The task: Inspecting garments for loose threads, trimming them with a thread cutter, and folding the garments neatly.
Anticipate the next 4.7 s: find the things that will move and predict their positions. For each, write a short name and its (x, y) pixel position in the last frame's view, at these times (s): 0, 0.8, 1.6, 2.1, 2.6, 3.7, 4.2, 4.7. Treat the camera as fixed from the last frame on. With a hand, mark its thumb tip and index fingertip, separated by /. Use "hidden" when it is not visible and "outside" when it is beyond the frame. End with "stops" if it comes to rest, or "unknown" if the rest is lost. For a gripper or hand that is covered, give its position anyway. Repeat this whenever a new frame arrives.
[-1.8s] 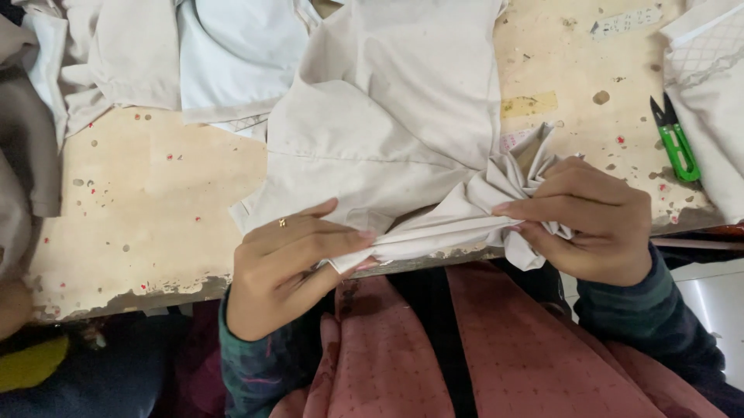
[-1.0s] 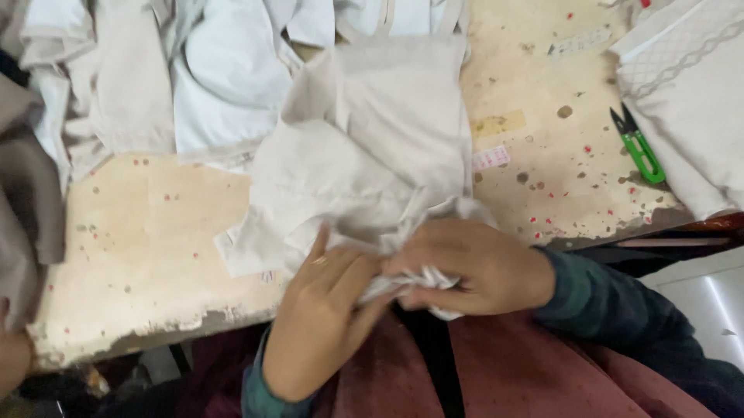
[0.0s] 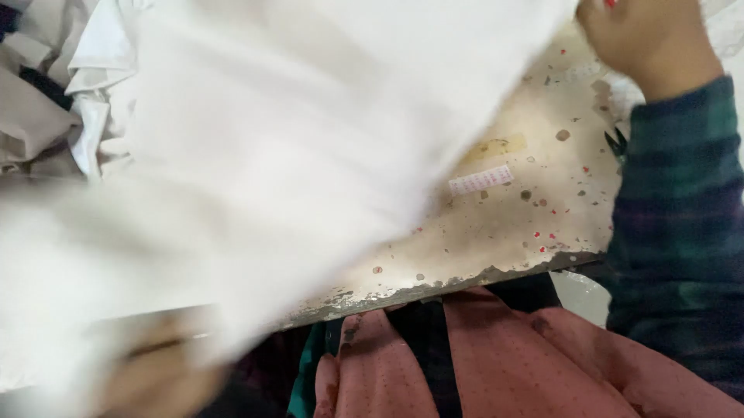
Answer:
beige embroidered garment: (291, 151) (375, 162) (395, 157) (429, 176) (440, 231) (719, 91) hidden hidden
beige garment with white lining: (110, 81) (110, 81) (110, 81) (110, 81) (110, 81) (110, 81) (110, 81) (151, 70)
left hand: (352, 335)/(362, 328) (394, 310)/(404, 311) (390, 314)/(404, 315) (394, 324)/(407, 327) (367, 202)/(418, 181) (361, 148)/(355, 135) (364, 156)/(355, 139) (201, 105)/(193, 100)

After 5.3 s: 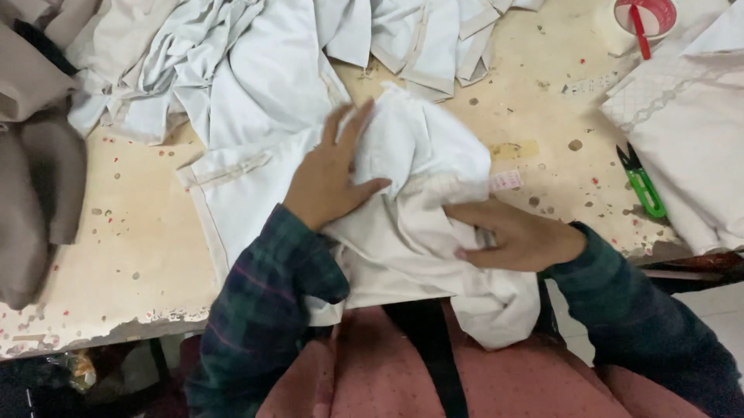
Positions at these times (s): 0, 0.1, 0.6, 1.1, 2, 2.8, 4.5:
beige garment with white lining: (389, 221) (401, 239) (429, 114) (421, 136) (462, 155) (448, 142) (409, 134)
left hand: (389, 184)/(370, 104) (398, 203)/(404, 182) (108, 90)/(130, 93) (356, 250)/(337, 239) (259, 154)/(274, 156) (298, 168)/(268, 193) (342, 228)/(326, 240)
right hand: (465, 257)/(440, 209) (518, 288)/(471, 262) (555, 204)/(531, 172) (477, 180)/(472, 160) (680, 140)/(666, 170) (627, 83)/(637, 120) unknown

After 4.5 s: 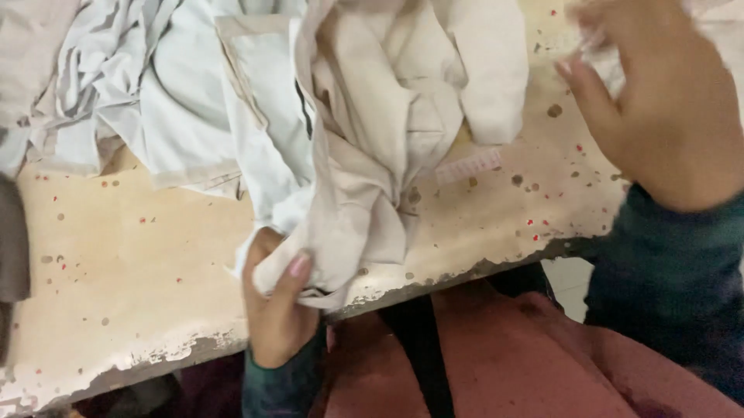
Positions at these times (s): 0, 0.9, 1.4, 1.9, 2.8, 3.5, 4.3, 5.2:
beige garment with white lining: (360, 134) (365, 156) (362, 165) stops
green thread cutter: hidden (603, 148) (450, 254) (408, 275) (411, 276) (432, 266) (401, 337) (406, 278)
left hand: (301, 256)/(287, 269) (344, 267)/(366, 226) (334, 266)/(320, 241) (341, 273)/(330, 242) (344, 279)/(334, 243) (346, 283)/(338, 232) (346, 252)/(336, 216) (339, 264)/(331, 212)

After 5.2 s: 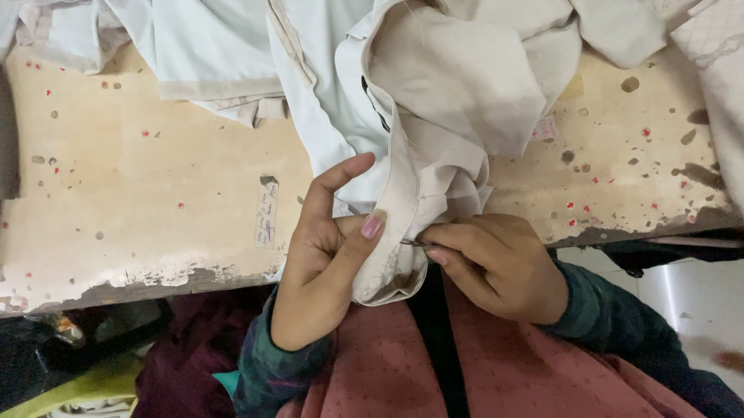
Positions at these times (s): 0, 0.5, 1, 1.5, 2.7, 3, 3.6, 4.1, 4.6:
green thread cutter: (432, 246) (428, 250) (428, 250) (425, 255) (429, 263) (429, 258) (444, 244) (451, 248) (450, 249)
left hand: (377, 218)/(372, 157) (379, 219)/(371, 157) (380, 221)/(369, 157) (381, 224)/(370, 157) (386, 220)/(376, 155) (389, 220)/(377, 157) (407, 227)/(388, 161) (390, 227)/(372, 158) (391, 229)/(372, 161)
right hand: (437, 252)/(426, 236) (437, 255)/(422, 238) (436, 253)/(422, 238) (435, 260)/(420, 244) (433, 261)/(416, 247) (435, 259)/(417, 246) (436, 248)/(421, 238) stops

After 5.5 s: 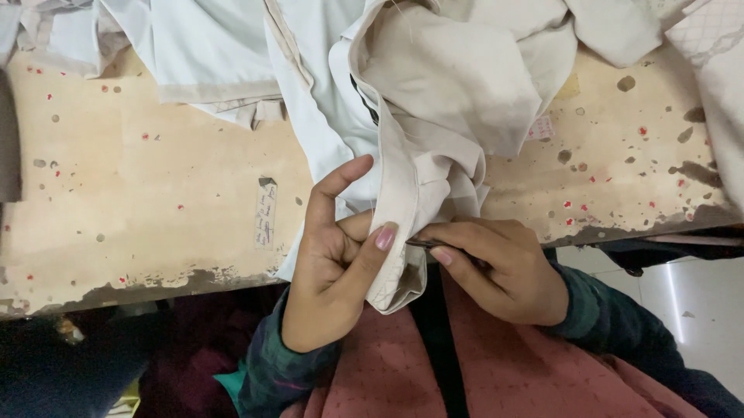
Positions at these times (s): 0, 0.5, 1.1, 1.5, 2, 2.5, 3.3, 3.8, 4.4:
green thread cutter: (445, 247) (447, 243) (538, 213) (469, 259) (465, 259) (475, 261) (538, 197) (490, 243) (643, 147)
left hand: (389, 232)/(368, 162) (395, 231)/(372, 159) (387, 235)/(361, 156) (394, 240)/(370, 160) (393, 241)/(372, 161) (395, 241)/(375, 163) (397, 238)/(381, 162) stops
right hand: (441, 253)/(420, 232) (448, 245)/(426, 242) (558, 254)/(507, 213) (426, 248)/(424, 244) (418, 255)/(426, 240) (433, 247)/(447, 248) (510, 181)/(510, 185) (442, 214)/(449, 216) (600, 114)/(608, 112)

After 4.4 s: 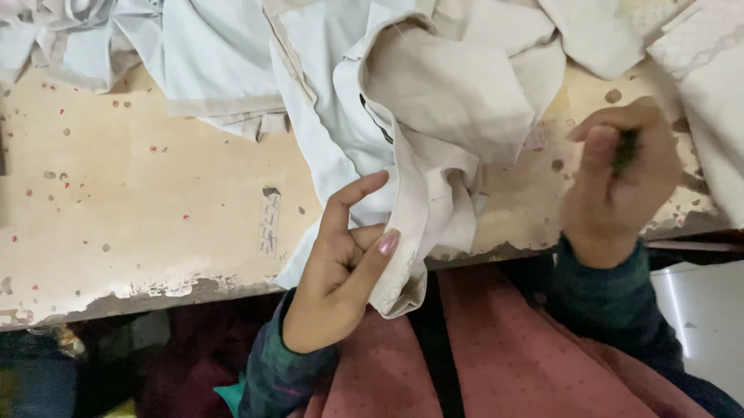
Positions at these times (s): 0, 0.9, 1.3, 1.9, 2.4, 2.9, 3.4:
beige garment with white lining: (418, 122) (348, 147) (365, 152) (351, 185) (361, 158) (360, 173) (354, 198)
green thread cutter: (625, 151) (704, 156) outside stops
left hand: (390, 235)/(383, 173) (97, 178)/(76, 181) (279, 100)/(247, 37) (48, 142)/(75, 143) (228, 203)/(215, 236) (167, 207)/(195, 210) (107, 271)/(95, 268)
right hand: (586, 122)/(595, 120) (555, 87)/(570, 51) (563, 224)/(535, 211) outside (538, 158)/(538, 113) (573, 230)/(562, 216) (620, 196)/(623, 179)

